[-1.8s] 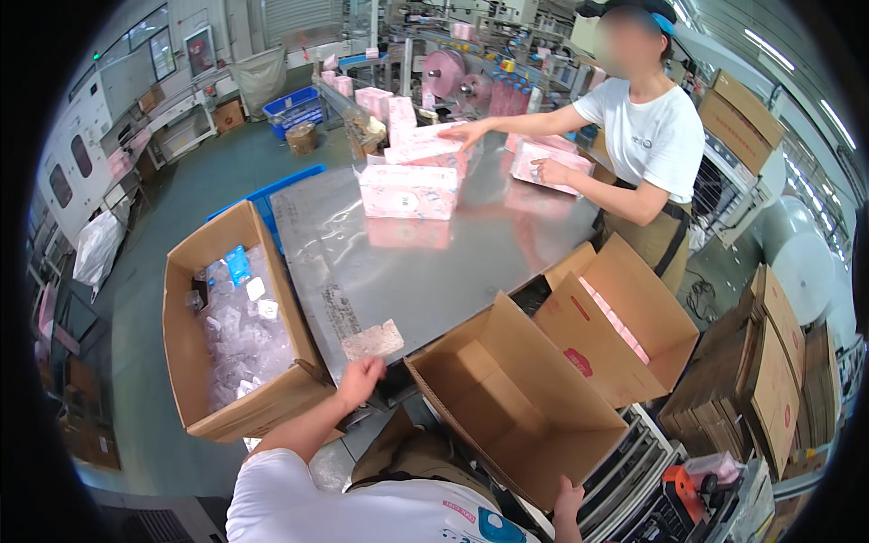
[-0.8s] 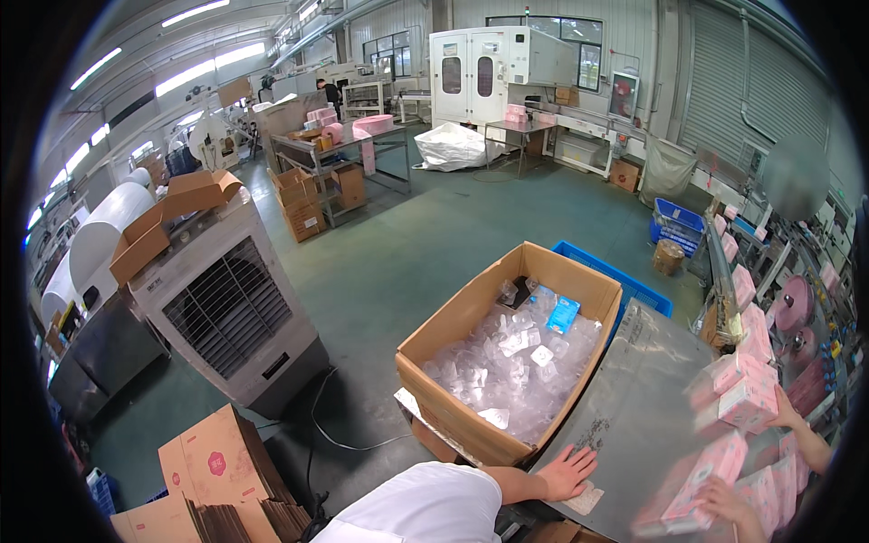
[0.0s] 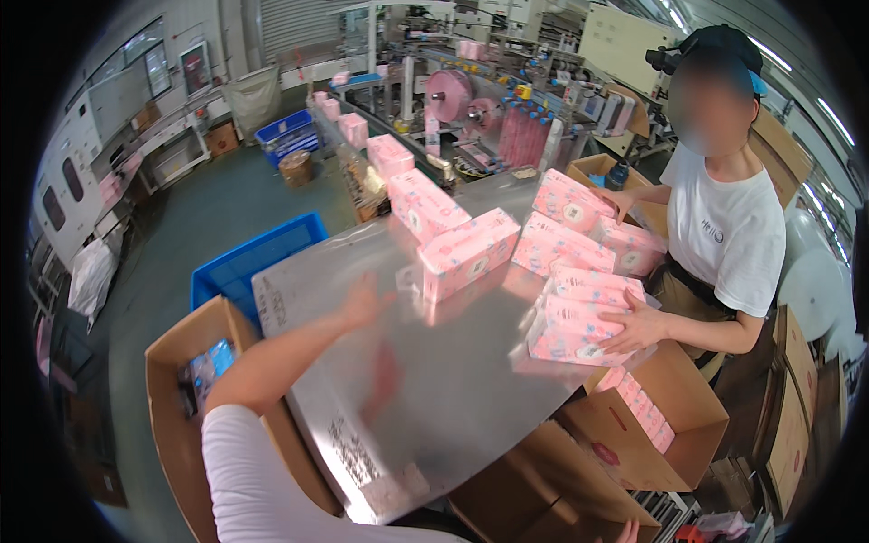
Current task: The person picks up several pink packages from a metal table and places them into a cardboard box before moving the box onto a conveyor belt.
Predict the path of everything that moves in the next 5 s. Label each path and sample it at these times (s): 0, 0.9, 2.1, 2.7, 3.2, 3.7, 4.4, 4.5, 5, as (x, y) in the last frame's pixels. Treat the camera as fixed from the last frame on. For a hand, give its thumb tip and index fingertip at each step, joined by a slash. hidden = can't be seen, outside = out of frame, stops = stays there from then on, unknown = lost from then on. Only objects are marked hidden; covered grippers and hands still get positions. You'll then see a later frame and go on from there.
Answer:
brown cardboard box: (550, 491) (551, 513) stops
row of pink tissue packages: (468, 254) (333, 314) (357, 318) (370, 324) (422, 356) (597, 503) (534, 511) (529, 514) (544, 506)
left hand: (392, 298)/(375, 275) (340, 377)/(327, 360) (334, 362)/(318, 318) (312, 342)/(308, 330) (323, 332)/(337, 342) (491, 488)/(507, 473) (310, 404)/(307, 387) (250, 397)/(244, 385) (297, 450)/(295, 450)
right hand: outside/(635, 529) (385, 335)/(387, 314) (459, 345)/(470, 314) (466, 254)/(482, 217) (531, 341)/(521, 355) outside (553, 523)/(587, 515) (560, 514)/(588, 508) (512, 491)/(539, 475)

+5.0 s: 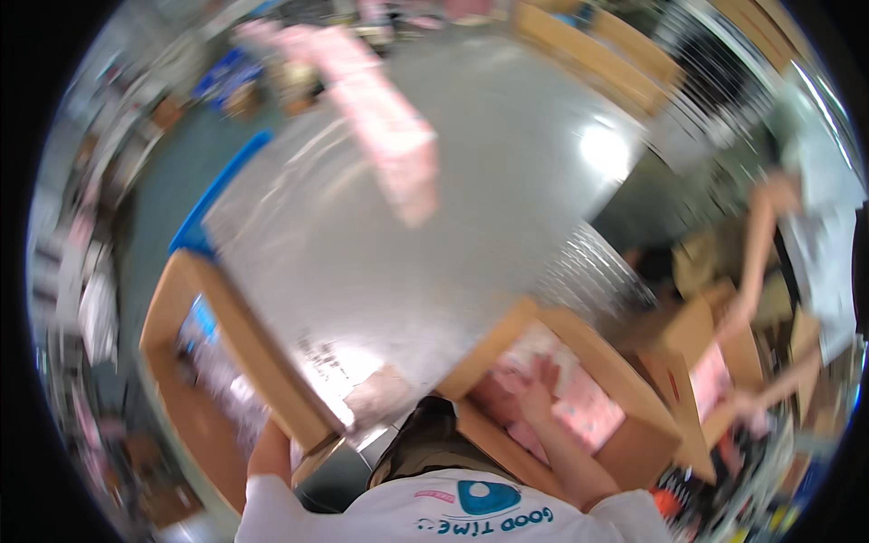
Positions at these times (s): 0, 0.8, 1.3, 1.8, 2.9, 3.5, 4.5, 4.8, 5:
row of pink tissue packages: hidden hidden hidden (419, 174) (425, 177) (394, 242) (372, 251) (453, 295) (587, 375)
clear plastic hook packet: hidden (349, 345) (553, 403) hidden hidden hidden hidden hidden hidden
left hand: (295, 376)/(294, 376) (335, 347)/(343, 338) (564, 416)/(556, 394) (196, 390)/(190, 387) (255, 234)/(254, 189) (378, 102)/(369, 68) (269, 274)/(284, 270) (313, 280)/(324, 253) (440, 354)/(458, 326)
right hand: (517, 377)/(544, 356) (561, 376)/(571, 363) (606, 434)/(611, 426) (560, 344)/(559, 331) (481, 157)/(494, 103) (425, 54)/(425, 21) (473, 200)/(475, 222) (609, 320)/(594, 315) (654, 487)/(664, 451)

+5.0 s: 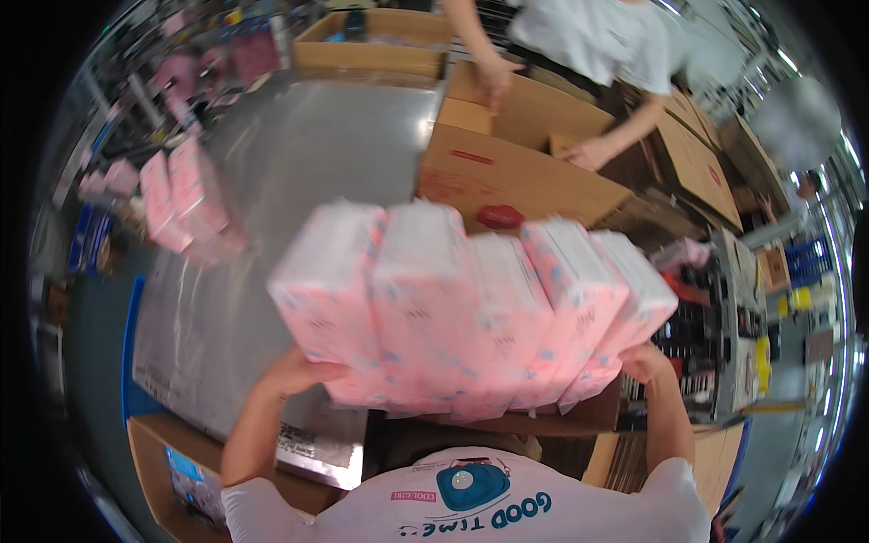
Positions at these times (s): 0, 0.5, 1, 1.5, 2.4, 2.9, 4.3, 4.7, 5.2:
brown cardboard box: (530, 418) (530, 418) (530, 418) (567, 371) (614, 359) (605, 359) (703, 338) stops
brown cardboard box: hidden (690, 489) (690, 489) (690, 489) (690, 489) (690, 489) (700, 496) (698, 508) (761, 465)
row of pink tissue packages: (475, 312) (524, 357) (494, 374) (517, 367) (517, 367) hidden hidden hidden hidden
left hand: (343, 371)/(346, 341) (438, 356)/(431, 317) (458, 340)/(460, 309) (405, 392)/(411, 387) (538, 383)/(532, 370) (516, 349)/(496, 325) (453, 366)/(435, 364) (447, 386)/(438, 382) (529, 389)/(539, 326)
right hand: (619, 358)/(605, 326) (591, 389)/(627, 356) (522, 340)/(546, 323) (604, 383)/(606, 386) (605, 408)/(608, 377) (628, 376)/(622, 391) (643, 469)/(672, 444) (722, 494)/(722, 498) unknown

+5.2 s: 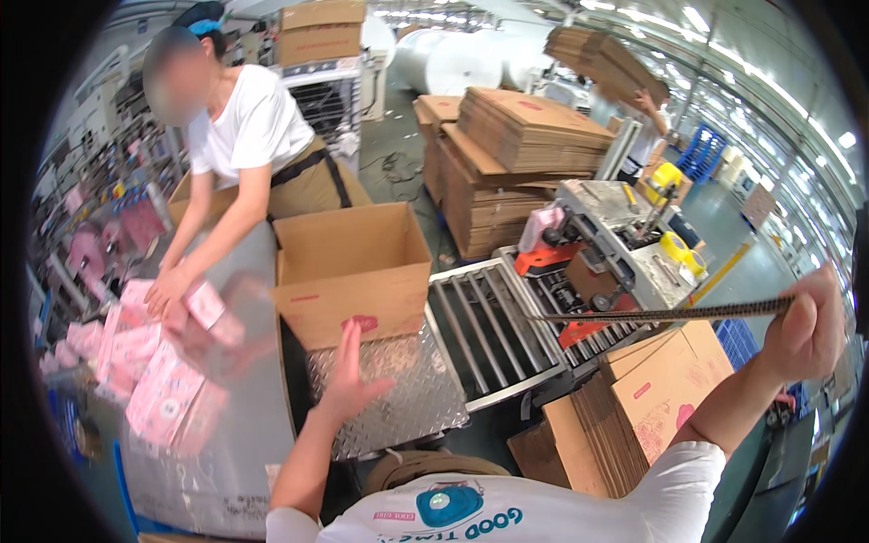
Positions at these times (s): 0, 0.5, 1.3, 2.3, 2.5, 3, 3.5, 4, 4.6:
brown cardboard box: (672, 314) (596, 259) (422, 352) (439, 347) (441, 331) (410, 361) (420, 335) (435, 368) (423, 361)
left hand: (388, 382)/(358, 327) (397, 376)/(367, 342) (365, 342)/(349, 343) (421, 353)/(404, 341) (415, 271)/(405, 272) (359, 379)/(343, 350) (338, 382)/(341, 378) (357, 396)/(346, 396) (321, 407)/(324, 411)
right hand: (804, 287)/(797, 288) (797, 82)/(769, 97) (519, 291)/(533, 290) (532, 405)/(511, 387) (500, 371)/(494, 338) (515, 315)/(494, 324) (545, 303)/(532, 302) (497, 357)/(496, 326) (533, 325)/(531, 325)

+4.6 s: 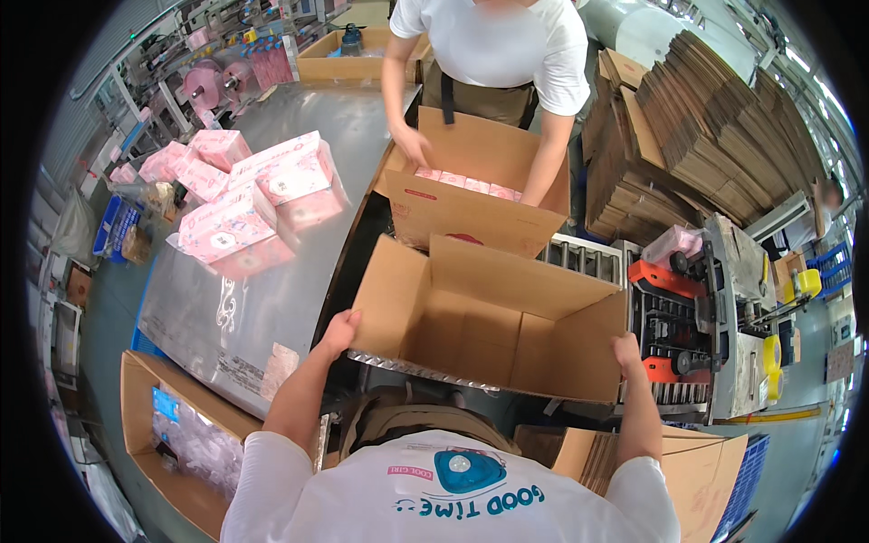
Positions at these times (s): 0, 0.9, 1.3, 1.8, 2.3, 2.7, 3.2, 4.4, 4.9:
brown cardboard box: (489, 323) (440, 326) (445, 321) (448, 329) (462, 325) (462, 326) (452, 321) (355, 292) (355, 292)
row of pink tissue packages: hidden hidden hidden hidden hidden (235, 244) (235, 244) (210, 233) (164, 264)
left hand: (365, 313)/(367, 317) (256, 361)/(246, 362) unknown
right hand: (614, 343)/(611, 341) (543, 331)/(538, 326) (554, 328)/(551, 326) (551, 332)/(548, 332) (558, 327)/(561, 329) (557, 328)/(557, 328) (554, 327)/(553, 329) (259, 207)/(252, 172) (220, 181)/(221, 145)

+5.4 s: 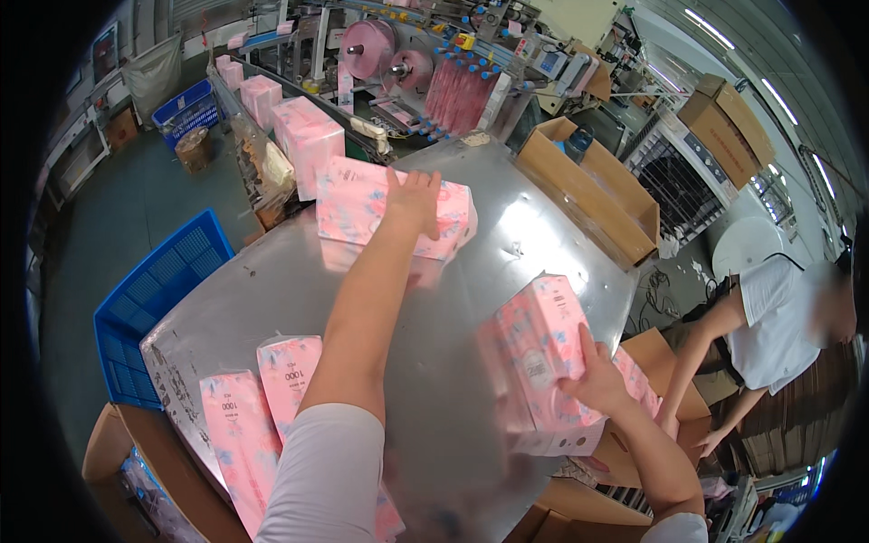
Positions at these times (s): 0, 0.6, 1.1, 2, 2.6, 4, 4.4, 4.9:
row of pink tissue packages: (272, 428) (335, 474) (324, 476) outside outside (517, 540) stops
left hand: (428, 239)/(431, 177) (283, 493)/(287, 442) (282, 506)/(256, 465) outside/(532, 532) (416, 540)/(415, 521) unknown
right hand: (559, 383)/(583, 323) (409, 383)/(430, 312) (453, 338)/(472, 269) outside outside (519, 528)/(517, 518) outside/(563, 528) outside

